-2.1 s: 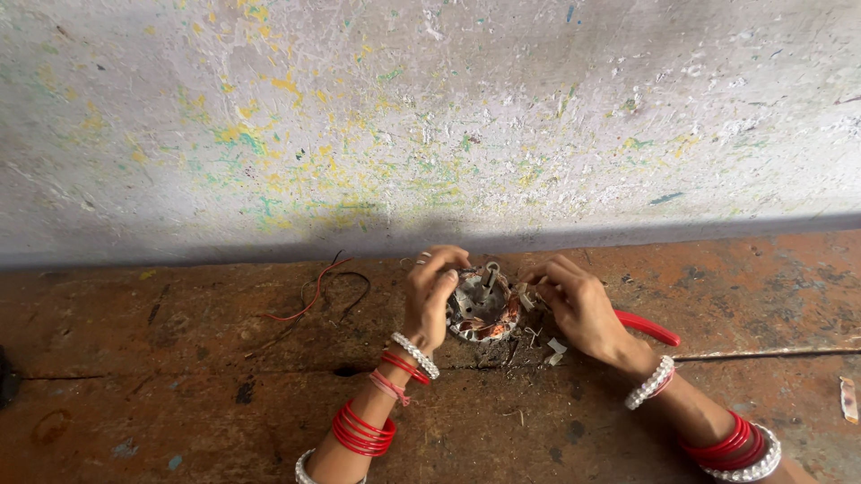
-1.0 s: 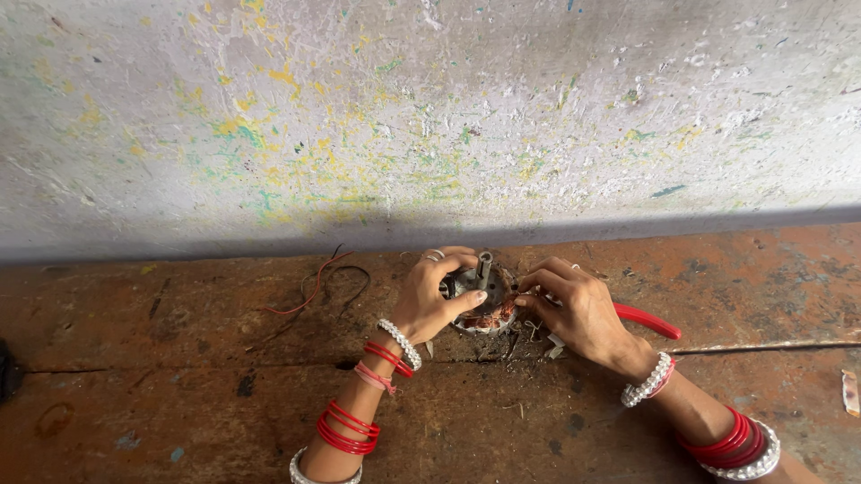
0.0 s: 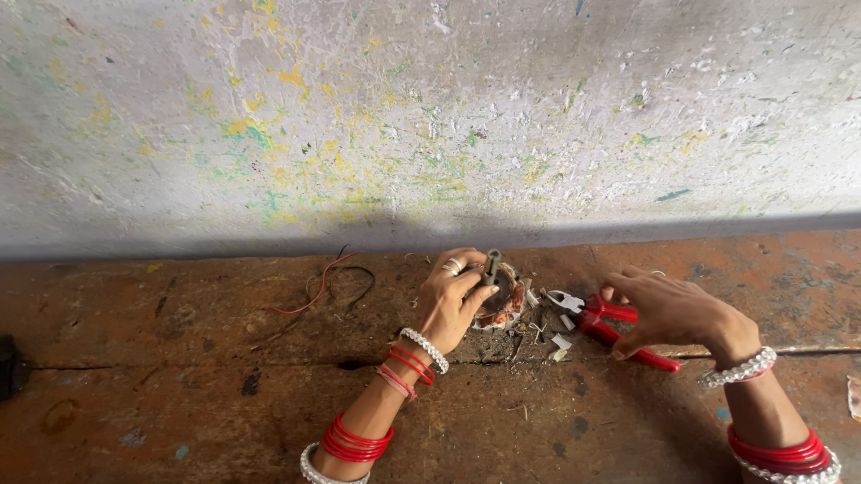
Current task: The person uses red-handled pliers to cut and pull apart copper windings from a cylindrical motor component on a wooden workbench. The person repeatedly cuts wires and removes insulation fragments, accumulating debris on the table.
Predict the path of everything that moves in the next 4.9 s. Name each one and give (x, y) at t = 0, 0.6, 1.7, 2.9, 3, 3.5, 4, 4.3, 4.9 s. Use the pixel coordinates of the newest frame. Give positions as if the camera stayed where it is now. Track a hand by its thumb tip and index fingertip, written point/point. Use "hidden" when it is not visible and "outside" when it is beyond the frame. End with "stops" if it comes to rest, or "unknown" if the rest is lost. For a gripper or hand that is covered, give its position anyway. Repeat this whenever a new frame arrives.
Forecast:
round motor stator with copper windings: (490, 296) (485, 286) (474, 280) (485, 279) stops
red-handled pliers: (599, 317) (593, 304) (552, 278) (541, 290) (543, 290) (543, 301) (550, 290) (548, 290) (555, 287)
left hand: (491, 286)/(484, 282) (486, 280)/(464, 286) (490, 307)/(484, 307) (497, 296)/(485, 294) (495, 295)/(485, 295) (497, 296)/(485, 298) (497, 316)/(488, 291) (501, 306)/(493, 260) (502, 304)/(493, 274)
right hand: (613, 354)/(600, 297) (624, 332)/(620, 288) (571, 282)/(556, 242) (563, 284)/(543, 247) (565, 284)/(546, 251) (552, 294)/(558, 279) (579, 306)/(560, 283) (577, 307)/(548, 281) (576, 300)/(558, 268)

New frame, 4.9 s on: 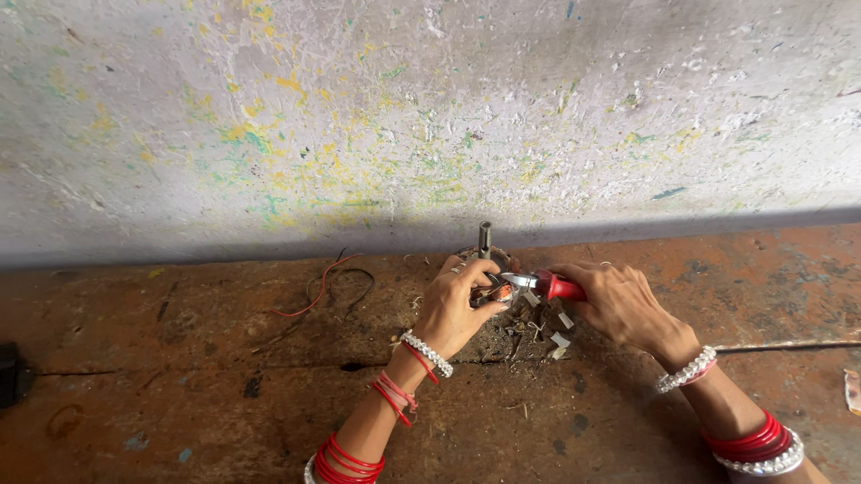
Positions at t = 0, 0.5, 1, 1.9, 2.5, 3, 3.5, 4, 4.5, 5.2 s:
red-handled pliers: (554, 286) (555, 274) (561, 273) (565, 288) (563, 301) (570, 302) (570, 294) (574, 302) (572, 299) (583, 311)
left hand: (501, 304)/(492, 274) (502, 304)/(495, 271) (489, 302)/(485, 301) (493, 303)/(485, 304) (498, 299)/(493, 303) (503, 293)/(501, 299) (506, 302)/(507, 298) (506, 321)/(503, 314) (521, 316)/(504, 315) (510, 335)/(486, 253)
right hand: (575, 299)/(557, 267) (575, 286)/(555, 239) (583, 279)/(554, 236) (599, 289)/(569, 244) (602, 306)/(581, 271) (602, 313)/(597, 287) (602, 305)/(598, 276) (609, 310)/(601, 282) (607, 310)/(602, 288) (604, 315)/(614, 312)

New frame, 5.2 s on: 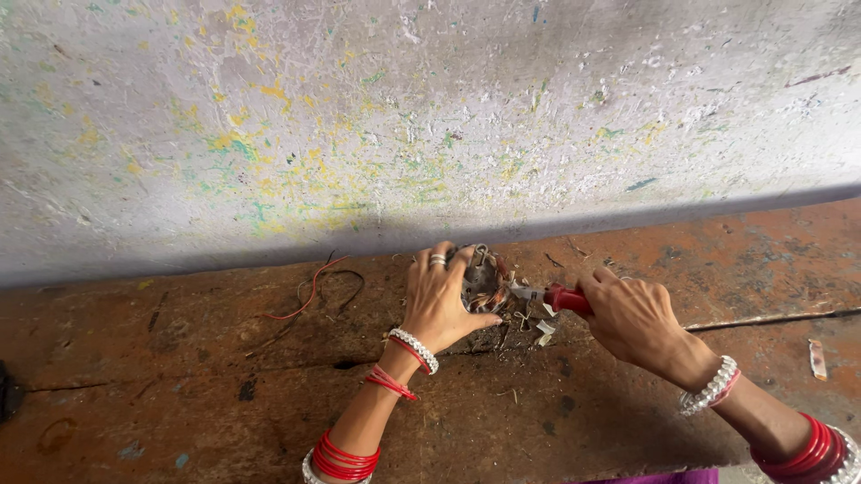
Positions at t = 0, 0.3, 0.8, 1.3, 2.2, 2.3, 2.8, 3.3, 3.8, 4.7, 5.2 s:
round motor stator with copper windings: (478, 281) (476, 280) (478, 283) (490, 282) (486, 283) (487, 283) (493, 287) (499, 291) (475, 284) stops
red-handled pliers: (566, 298) (571, 280) (556, 264) (566, 265) (550, 268) (549, 270) (567, 275) (582, 270) (573, 263) stops
left hand: (498, 325)/(472, 247) (492, 317)/(446, 254) (495, 317)/(460, 241) (506, 318)/(488, 242) (505, 316)/(490, 246) (505, 315)/(488, 245) (505, 323)/(503, 253) (505, 322)/(523, 268) (484, 311)/(469, 252) (497, 311)/(466, 241) (469, 275)/(455, 247)
right hand: (586, 302)/(595, 298) (589, 282)/(596, 284) (570, 269)/(567, 258) (588, 273)/(581, 237) (577, 286)/(569, 237) (576, 288)/(573, 243) (572, 277)/(574, 261) (598, 275)/(588, 242) (571, 274)/(577, 246) (575, 264)/(576, 220) (578, 272)/(575, 224)

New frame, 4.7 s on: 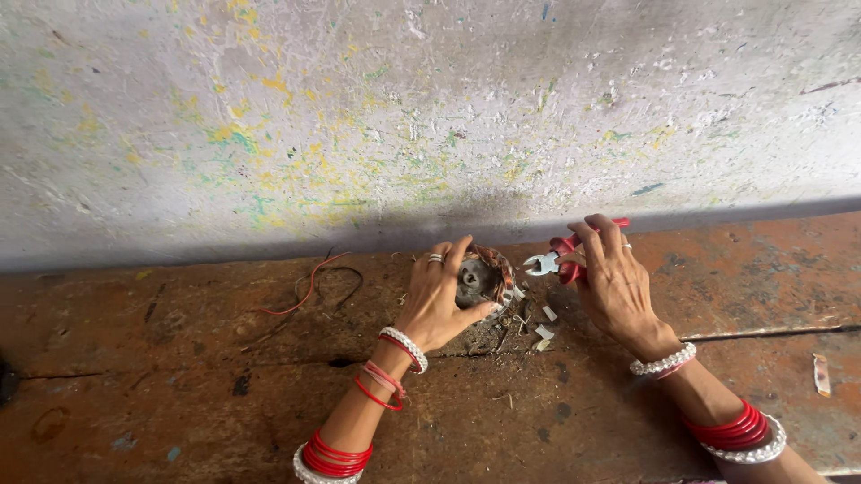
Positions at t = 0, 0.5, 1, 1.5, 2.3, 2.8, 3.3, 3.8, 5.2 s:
round motor stator with copper windings: (479, 281) (475, 281) (477, 278) (468, 267) (456, 281) stops
red-handled pliers: (572, 258) (569, 262) (566, 264) (565, 265) (558, 276) (543, 287) (541, 290) (542, 300) (586, 277)
left hand: (493, 313)/(464, 240) (466, 275)/(453, 247) (487, 325)/(488, 282) (479, 284)/(483, 261) (435, 249)/(441, 250) (440, 250)/(448, 250) (469, 269)/(453, 249) (470, 271)/(454, 249) (471, 268)/(463, 252)
right hand: (574, 268)/(577, 223) (577, 276)/(575, 227) (572, 285)/(571, 232) (571, 285)/(568, 232) (561, 282)/(558, 242) (551, 296)/(552, 260) (552, 311)/(552, 257) (552, 323)/(547, 264) (572, 288)/(569, 288)

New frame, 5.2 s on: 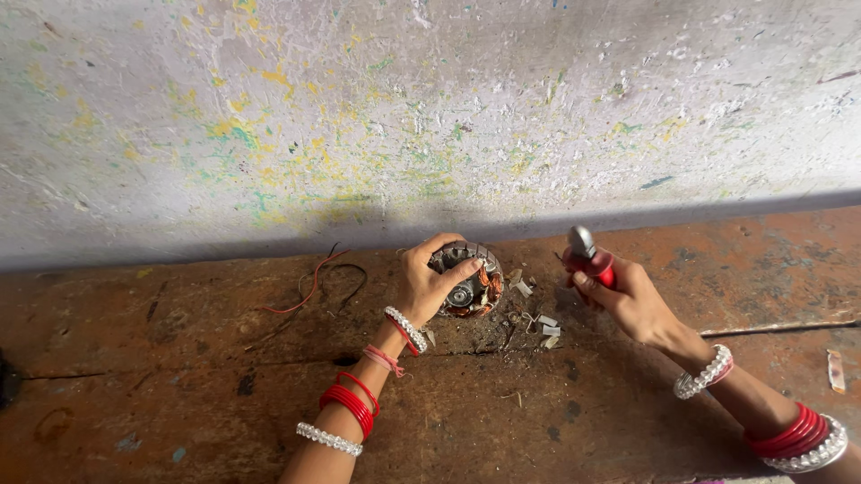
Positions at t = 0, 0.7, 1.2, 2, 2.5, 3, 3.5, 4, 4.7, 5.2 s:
red-handled pliers: (593, 270) (556, 298) (556, 297) (554, 298) (555, 297) (560, 297) (567, 294) (571, 326) (580, 322) (580, 322)
right hand: (580, 282)/(577, 281) (566, 313)/(559, 272) (570, 314)/(561, 272) (562, 322)/(557, 305) (574, 316)/(555, 299) (572, 309)/(558, 292) (571, 308)/(565, 306) (582, 341)/(572, 300) (512, 290)/(501, 278) (516, 285)/(516, 277)

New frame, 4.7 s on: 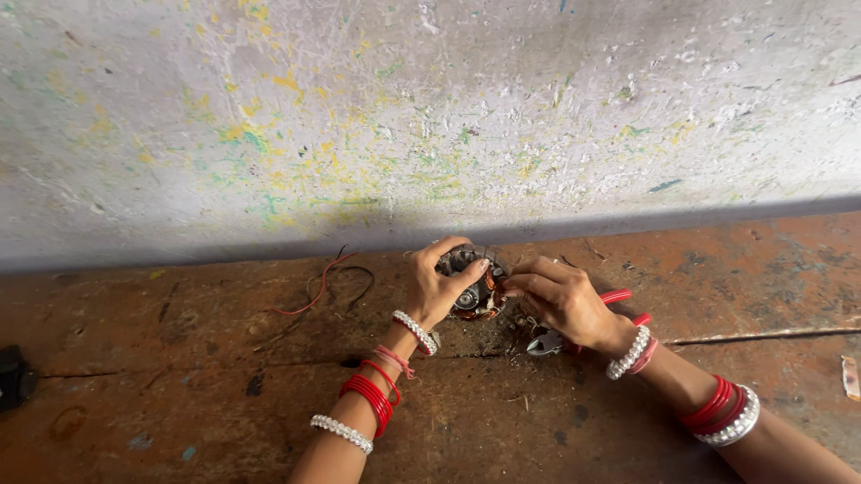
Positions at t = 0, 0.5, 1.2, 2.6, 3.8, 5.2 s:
right hand: (518, 293)/(508, 282) (522, 289)/(522, 281) (515, 305)/(511, 296) (541, 285)/(532, 271) (491, 283)/(501, 270) (587, 314)/(589, 295)

